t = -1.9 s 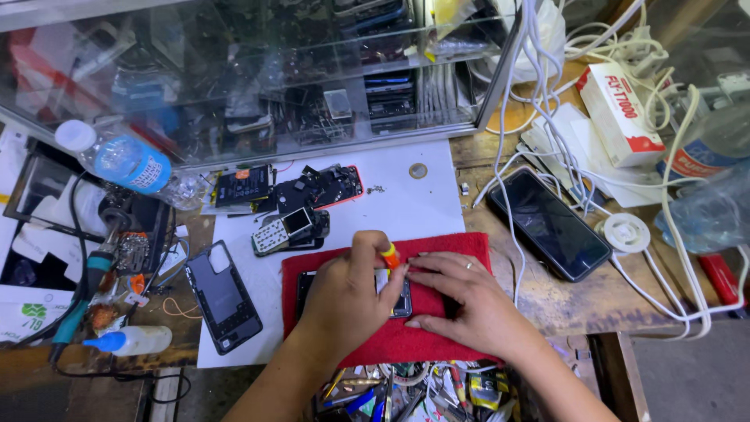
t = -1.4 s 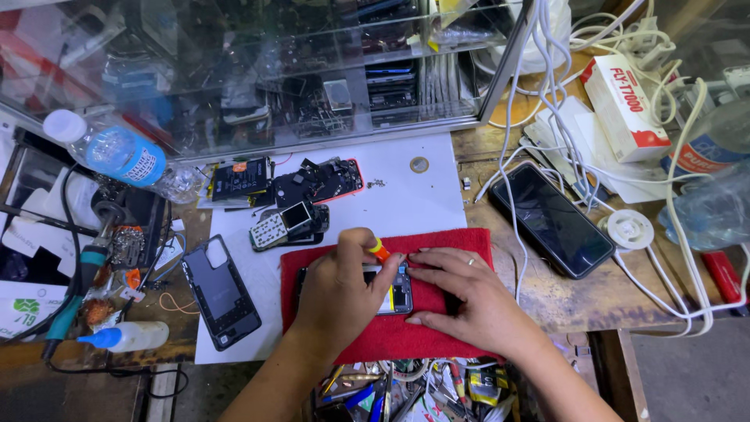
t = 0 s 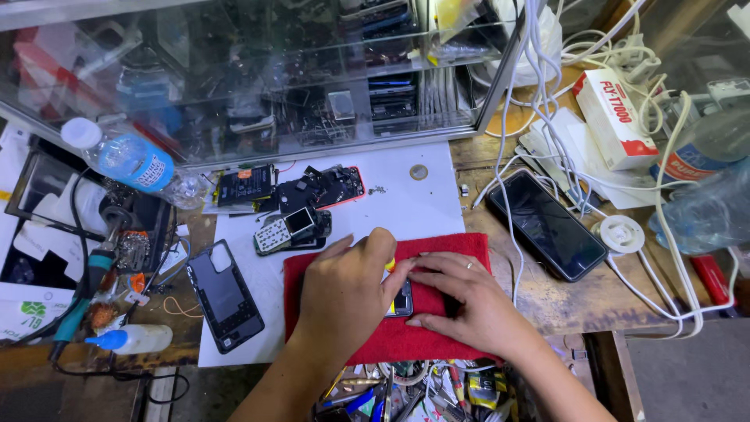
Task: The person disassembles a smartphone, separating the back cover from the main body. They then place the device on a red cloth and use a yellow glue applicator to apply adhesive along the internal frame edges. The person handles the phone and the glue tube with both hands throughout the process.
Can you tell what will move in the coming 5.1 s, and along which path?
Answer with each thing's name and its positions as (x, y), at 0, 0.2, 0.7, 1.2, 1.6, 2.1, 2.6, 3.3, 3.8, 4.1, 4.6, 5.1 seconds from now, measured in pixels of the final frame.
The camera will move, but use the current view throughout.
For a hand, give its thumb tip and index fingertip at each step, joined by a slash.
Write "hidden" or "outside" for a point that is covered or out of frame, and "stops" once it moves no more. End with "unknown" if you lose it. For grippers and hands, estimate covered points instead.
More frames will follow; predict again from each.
yellow and orange screwdriver: (388, 267) (385, 267) (387, 263) (380, 252) (378, 253) (396, 255) (396, 252) (378, 254) (386, 254) (388, 253) (394, 252) (394, 258)
left hand: (408, 271)/(391, 257) (406, 268)/(386, 257) (409, 265)/(386, 252) (397, 258)/(368, 241) (395, 261)/(363, 243) (404, 270)/(387, 248) (403, 263)/(385, 244) (399, 258)/(378, 246) (403, 263)/(383, 244) (397, 258)/(374, 234) (405, 263)/(380, 242) (406, 267)/(382, 247)

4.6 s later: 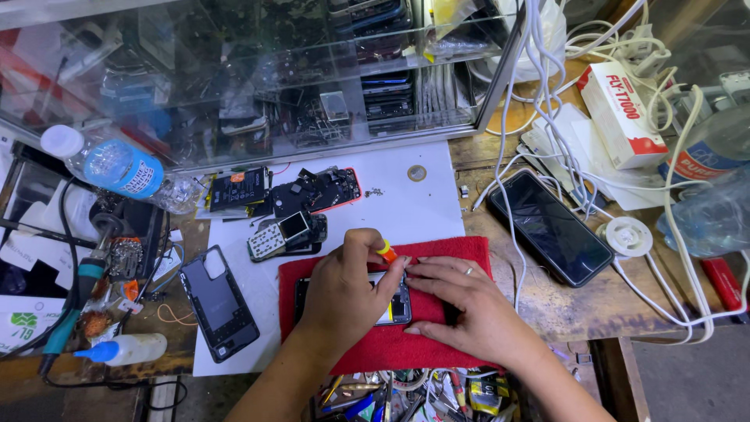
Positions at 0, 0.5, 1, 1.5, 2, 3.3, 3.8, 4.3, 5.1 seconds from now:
yellow and orange screwdriver: (389, 254) (390, 260) (396, 264) (390, 264) (396, 268) (387, 257) (371, 272) (389, 279) (380, 281)
left hand: (402, 265)/(375, 244) (402, 269)/(377, 249) (408, 271)/(394, 251) (411, 262)/(389, 250) (414, 271)/(399, 251) (406, 268)/(382, 248) (390, 281)/(355, 261) (393, 296)/(376, 270) (392, 292)/(369, 274)

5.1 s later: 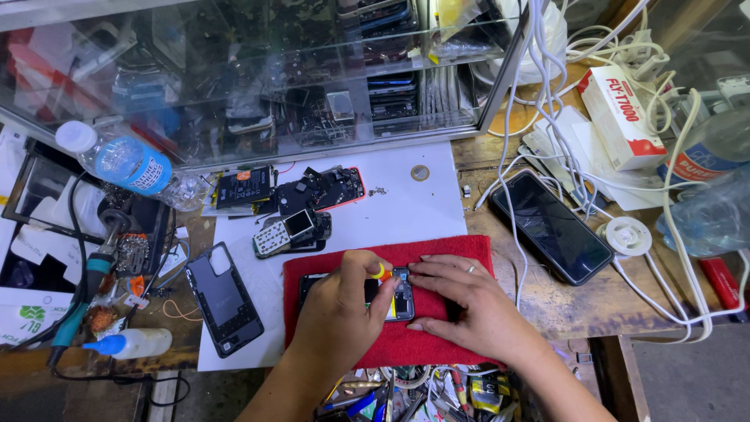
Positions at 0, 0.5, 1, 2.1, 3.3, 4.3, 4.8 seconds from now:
left hand: (394, 285)/(372, 267) (401, 284)/(390, 264) (401, 281)/(390, 264) (399, 271)/(376, 262) (396, 277)/(360, 257) (391, 287)/(355, 269) (403, 297)/(383, 275)
right hand: (419, 327)/(414, 279) (420, 328)/(416, 281) (523, 245)/(576, 209) (418, 327)/(422, 276) (402, 332)/(403, 277) (416, 309)/(406, 293) (417, 308)/(407, 291)

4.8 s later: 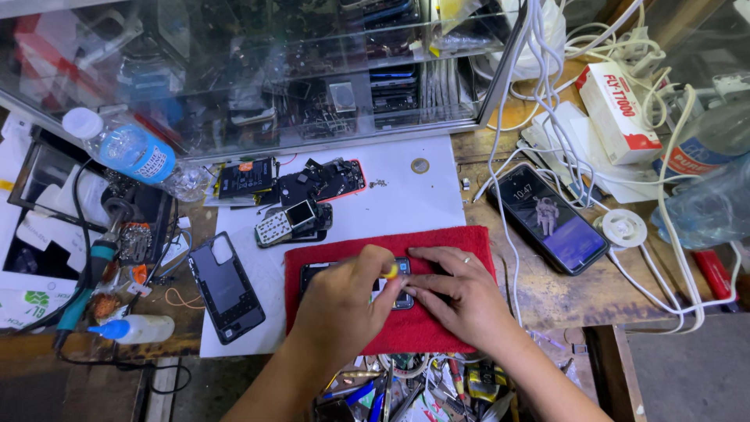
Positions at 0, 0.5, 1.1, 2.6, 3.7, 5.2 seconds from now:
yellow and orange screwdriver: (390, 271) (384, 269) (384, 275) (377, 288) (395, 304) (392, 291)
left hand: (406, 285)/(386, 263) (403, 280)/(381, 264) (402, 277)/(381, 264) (395, 293)/(362, 274) (399, 319)/(390, 297) (410, 297)/(393, 280)
right hand: (418, 299)/(409, 282) (418, 298)/(411, 282) (418, 298)/(409, 282) (420, 286)/(421, 275) (411, 325)/(406, 273) (409, 320)/(406, 269)

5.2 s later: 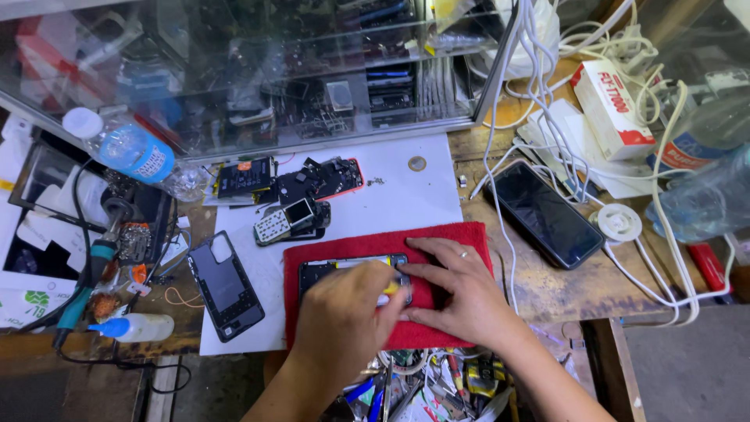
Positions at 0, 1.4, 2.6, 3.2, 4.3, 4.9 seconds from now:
yellow and orange screwdriver: (391, 288) (371, 285) (274, 266) stops
black smartphone without back cover: (355, 282) (355, 282) (350, 290) (352, 299) (374, 271) (377, 272)
left hand: (409, 294)/(392, 277) (398, 290)/(355, 271) (329, 303)/(297, 263) (354, 307)/(329, 282) (361, 296)/(376, 262) (364, 294)/(378, 261)
right hand: (409, 318)/(406, 268) (412, 323)/(403, 287) (401, 319)/(401, 255) (401, 321)/(398, 259) (402, 317)/(417, 239) (405, 316)/(418, 238)

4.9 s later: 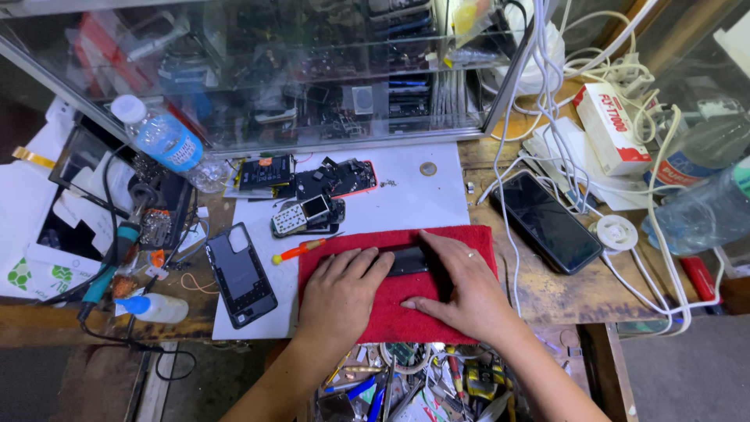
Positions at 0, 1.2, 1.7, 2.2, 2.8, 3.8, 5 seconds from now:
left hand: (371, 284)/(385, 252) (337, 264)/(333, 242) (344, 268)/(339, 246) (271, 268)/(267, 256) (149, 223)/(143, 217) (141, 217)/(137, 211) (81, 299)/(32, 306)
right hand: (409, 305)/(424, 231) (400, 291)/(395, 226) (389, 281)/(390, 232) (388, 285)/(390, 240) stops

